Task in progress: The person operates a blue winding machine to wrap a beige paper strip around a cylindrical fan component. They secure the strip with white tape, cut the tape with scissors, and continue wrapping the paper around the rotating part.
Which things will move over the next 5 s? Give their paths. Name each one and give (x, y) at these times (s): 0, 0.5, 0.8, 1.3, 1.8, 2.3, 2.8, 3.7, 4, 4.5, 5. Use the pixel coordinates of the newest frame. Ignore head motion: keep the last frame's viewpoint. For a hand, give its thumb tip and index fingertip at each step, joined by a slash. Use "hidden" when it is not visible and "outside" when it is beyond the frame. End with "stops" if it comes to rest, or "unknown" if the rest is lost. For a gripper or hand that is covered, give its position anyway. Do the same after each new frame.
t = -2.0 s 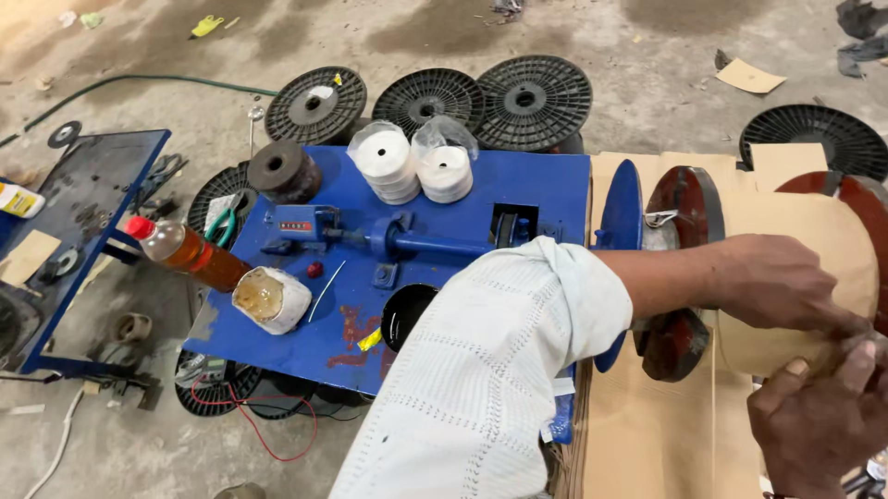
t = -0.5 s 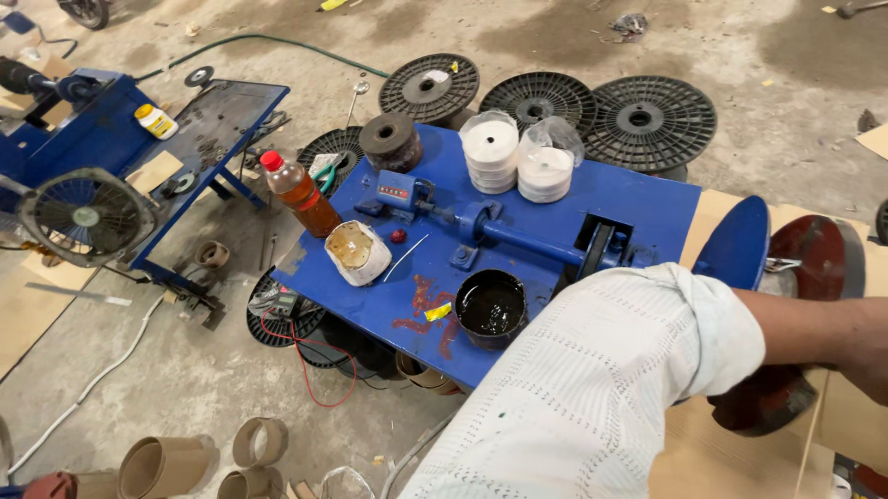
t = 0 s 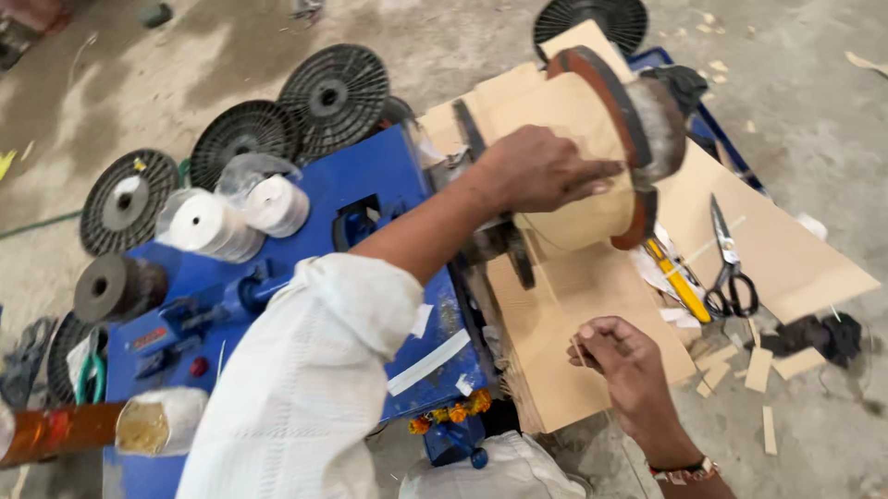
paper-wrapped winding drum: (562, 166) (577, 160) (575, 164) (591, 176) (572, 165) (571, 184) (568, 190) (560, 191) (560, 185) (560, 178) (552, 174)
thin winding wire: hidden (533, 228) (541, 258) (572, 358) (552, 328) (547, 333) (555, 346) (559, 360) (556, 350) (547, 331) (542, 314)
blue disc handwheel: hidden hidden hidden hidden hidden hidden (440, 216) (428, 206) (433, 206) (429, 200) (422, 207)
left hand: (609, 192)/(623, 168) (607, 193)/(624, 164) (609, 196)/(624, 166) (618, 199)/(636, 171) (590, 164)/(611, 139) (530, 88)/(522, 66) (477, 267)/(436, 228) (431, 180)/(428, 166) (452, 218)/(423, 188) (452, 227)/(420, 192) (422, 157)/(418, 138)
right hand: (590, 335)/(585, 336) (539, 254)/(534, 251) (553, 291)/(549, 282) (613, 443)/(609, 427) (580, 386)/(578, 374) (571, 382)/(569, 372) (580, 402)/(579, 392) (587, 421)/(586, 408) (580, 405)/(580, 393) (566, 372)/(565, 361) (561, 359)/(560, 346)

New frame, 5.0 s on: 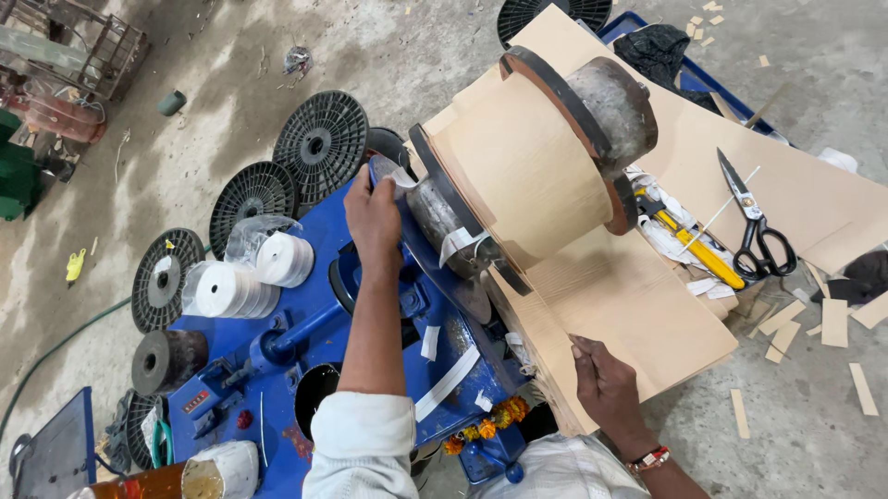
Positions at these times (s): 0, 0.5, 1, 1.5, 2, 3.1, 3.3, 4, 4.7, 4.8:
paper-wrapped winding drum: (524, 166) (524, 171) (525, 178) (525, 177) (529, 178) (526, 183) stops
thin winding wire: (552, 310) (561, 326) (569, 344) (566, 344) (573, 352) (563, 355) (564, 359) (564, 358) (559, 347) (557, 343)
left hand: (388, 181)/(383, 163) (450, 276)/(412, 250) (406, 214)/(394, 199) (443, 273)/(399, 241) (403, 212)/(388, 202) (469, 230)/(448, 164) (467, 232)/(445, 175) (473, 245)/(443, 122) (476, 255)/(443, 117) (478, 255)/(444, 118)
right hand: (582, 355)/(577, 340) (589, 369)/(585, 357) (602, 393)/(598, 380) (599, 398)/(595, 386) (611, 414)/(605, 399) (604, 419)/(601, 412) (604, 419)/(603, 419) (606, 415)/(616, 454) (591, 400)/(603, 435) (589, 395)/(599, 430)

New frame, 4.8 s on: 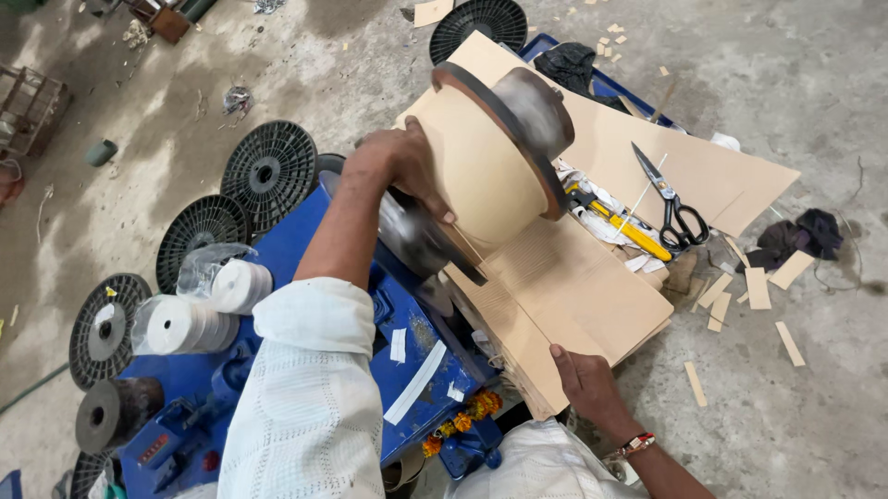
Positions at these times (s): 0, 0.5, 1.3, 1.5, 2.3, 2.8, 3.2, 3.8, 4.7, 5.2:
paper-wrapped winding drum: (479, 166) (489, 145) (480, 152) (477, 156) (479, 155) (484, 159) (488, 159) (463, 145) (452, 152) (467, 152)
thin winding wire: (520, 305) (520, 274) (508, 283) (509, 285) (514, 288) (525, 292) (530, 294) (493, 257) (517, 255) (505, 243)
blue disc handwheel: hidden (336, 200) (336, 200) hidden hidden hidden hidden hidden (311, 204) (327, 212)
white tape strip: hidden hidden hidden hidden hidden hidden hidden hidden (405, 247) (418, 228)
left hand: (441, 226)/(398, 114) (454, 209)/(415, 131) (444, 213)/(400, 108) (443, 216)/(399, 105) (451, 219)/(400, 105) (463, 222)/(406, 106) (470, 221)/(415, 104) (425, 200)/(381, 97) (380, 220)/(354, 197) (406, 243)/(400, 243)
right hand: (553, 343)/(567, 375) (538, 319)/(551, 348) (524, 326)/(543, 359) (527, 330)/(543, 363) (532, 330)/(547, 361) (546, 331)/(560, 363) (549, 331)/(566, 363) (499, 282)/(519, 314) (547, 293)/(572, 328) (531, 264)/(550, 299)

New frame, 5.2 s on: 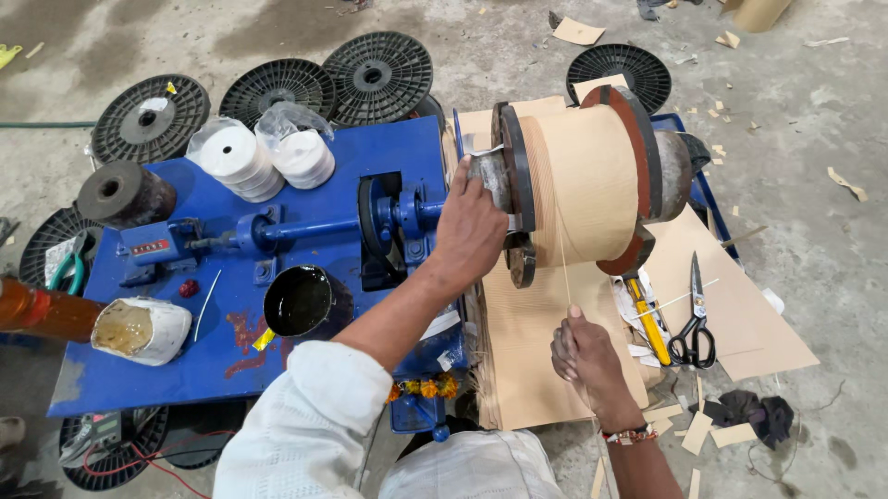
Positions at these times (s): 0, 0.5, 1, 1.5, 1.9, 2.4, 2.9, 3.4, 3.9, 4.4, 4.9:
paper-wrapped winding drum: (580, 184) (579, 170) (579, 170) (579, 170) (584, 161) (580, 153) (572, 157) (571, 160) (580, 171) stops
thin winding wire: (566, 277) (569, 303) (569, 297) (571, 290) (570, 288) (560, 263) (550, 247) (551, 235) (563, 273) (565, 270) (571, 280)
white tape strip: (511, 222) (521, 226) (531, 231) (550, 220) (556, 216) (545, 191) (544, 139) (535, 106) stops
white tape strip: hidden hidden hidden hidden hidden hidden hidden hidden (488, 215) (488, 215) (513, 212)
left hand: (489, 226)/(482, 222) (500, 237)/(493, 246) (536, 236)/(528, 244) (550, 228)/(541, 239) (524, 218)/(543, 189) (513, 187)/(543, 153) (518, 171)/(539, 148) (501, 204)/(538, 145) (505, 221)/(542, 166) (500, 196)/(537, 139) (494, 207)/(496, 177)
right hand: (576, 307)/(574, 344) (565, 222)/(577, 226) (562, 228)/(569, 213) (554, 236)/(566, 210) (569, 217)/(573, 214) (562, 193)/(571, 196) (555, 147)/(566, 138) (576, 159)/(584, 149) (562, 227)/(571, 233) (561, 217)/(569, 228) (567, 213)/(579, 227)

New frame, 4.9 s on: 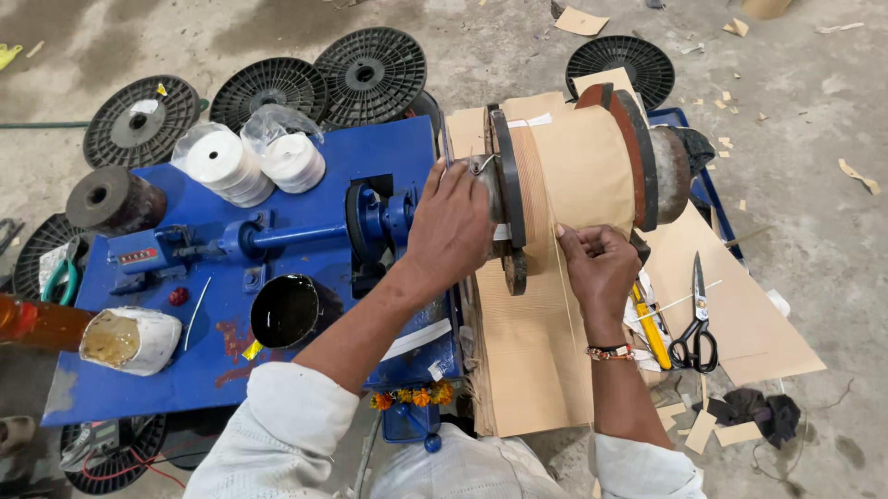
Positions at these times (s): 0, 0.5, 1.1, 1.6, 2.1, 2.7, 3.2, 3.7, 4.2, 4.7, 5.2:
paper-wrapped winding drum: (576, 180) (574, 174) (574, 174) (574, 174) (574, 174) (574, 174) (572, 172) (567, 161) (567, 167) (565, 175) (566, 182)
thin winding wire: (566, 298) (574, 303) (568, 300) (570, 294) (576, 273) (569, 287) (562, 296) (548, 257) (547, 241) (551, 272) (558, 294)
white tape strip: (501, 231) (513, 241) (526, 252) (544, 241) (535, 228) (531, 228) (533, 232) (524, 187) (529, 136) (518, 121) (518, 121)
white tape strip: hidden hidden hidden hidden hidden hidden hidden hidden (469, 234) (469, 234) (484, 246)
left hand: (484, 222)/(485, 192) (499, 263)/(493, 268) (533, 261)/(529, 267) (540, 254)/(542, 255) (539, 247)/(514, 227) (530, 256)/(524, 244) (506, 233)/(538, 175) (497, 183)/(532, 163) (507, 178)/(531, 152) (490, 211)/(526, 152) (489, 223)/(501, 170)
right hand: (561, 227)/(575, 242) (566, 230)/(578, 243) (562, 237)/(575, 235) (548, 259)/(564, 235) (567, 231)/(570, 228) (563, 229)/(566, 226) (553, 230)/(564, 232) (548, 186)/(559, 180) (547, 138)/(556, 129) (570, 207)/(575, 208) (559, 226)/(572, 235)

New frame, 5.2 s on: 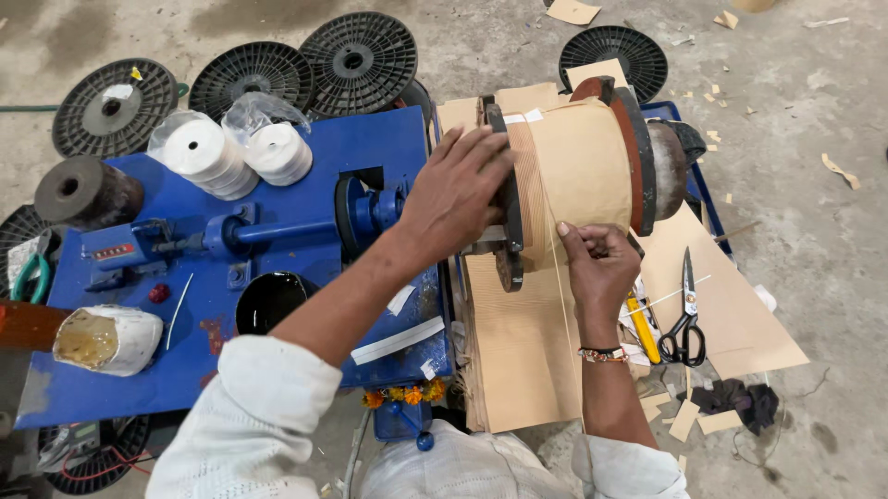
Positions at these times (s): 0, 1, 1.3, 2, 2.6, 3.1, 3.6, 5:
paper-wrapped winding drum: (572, 180) (572, 181) (572, 181) (577, 174) (569, 161) (568, 161) (568, 163) (571, 177)
thin winding wire: (562, 294) (567, 313) (565, 319) (566, 315) (555, 280) (549, 250) (552, 252) (568, 318)
white tape strip: (490, 246) (518, 269) (532, 255) (538, 247) (528, 218) (537, 142) (522, 114) (522, 114)
white tape strip: hidden hidden hidden hidden hidden (466, 227) (466, 227) (517, 264)
left hand: (494, 222)/(508, 167) (522, 276)/(516, 280) (534, 270)/(533, 268) (507, 237)/(538, 194) (496, 206)/(533, 174) (507, 158)/(532, 144) (489, 192)/(532, 145) (522, 277)/(511, 283)
right hand: (564, 225)/(577, 234) (565, 240)/(579, 242) (536, 273)/(556, 253) (558, 246)/(562, 240) (548, 214)/(564, 215) (549, 141)/(557, 132) (562, 171)/(573, 166) (557, 238)/(570, 230)

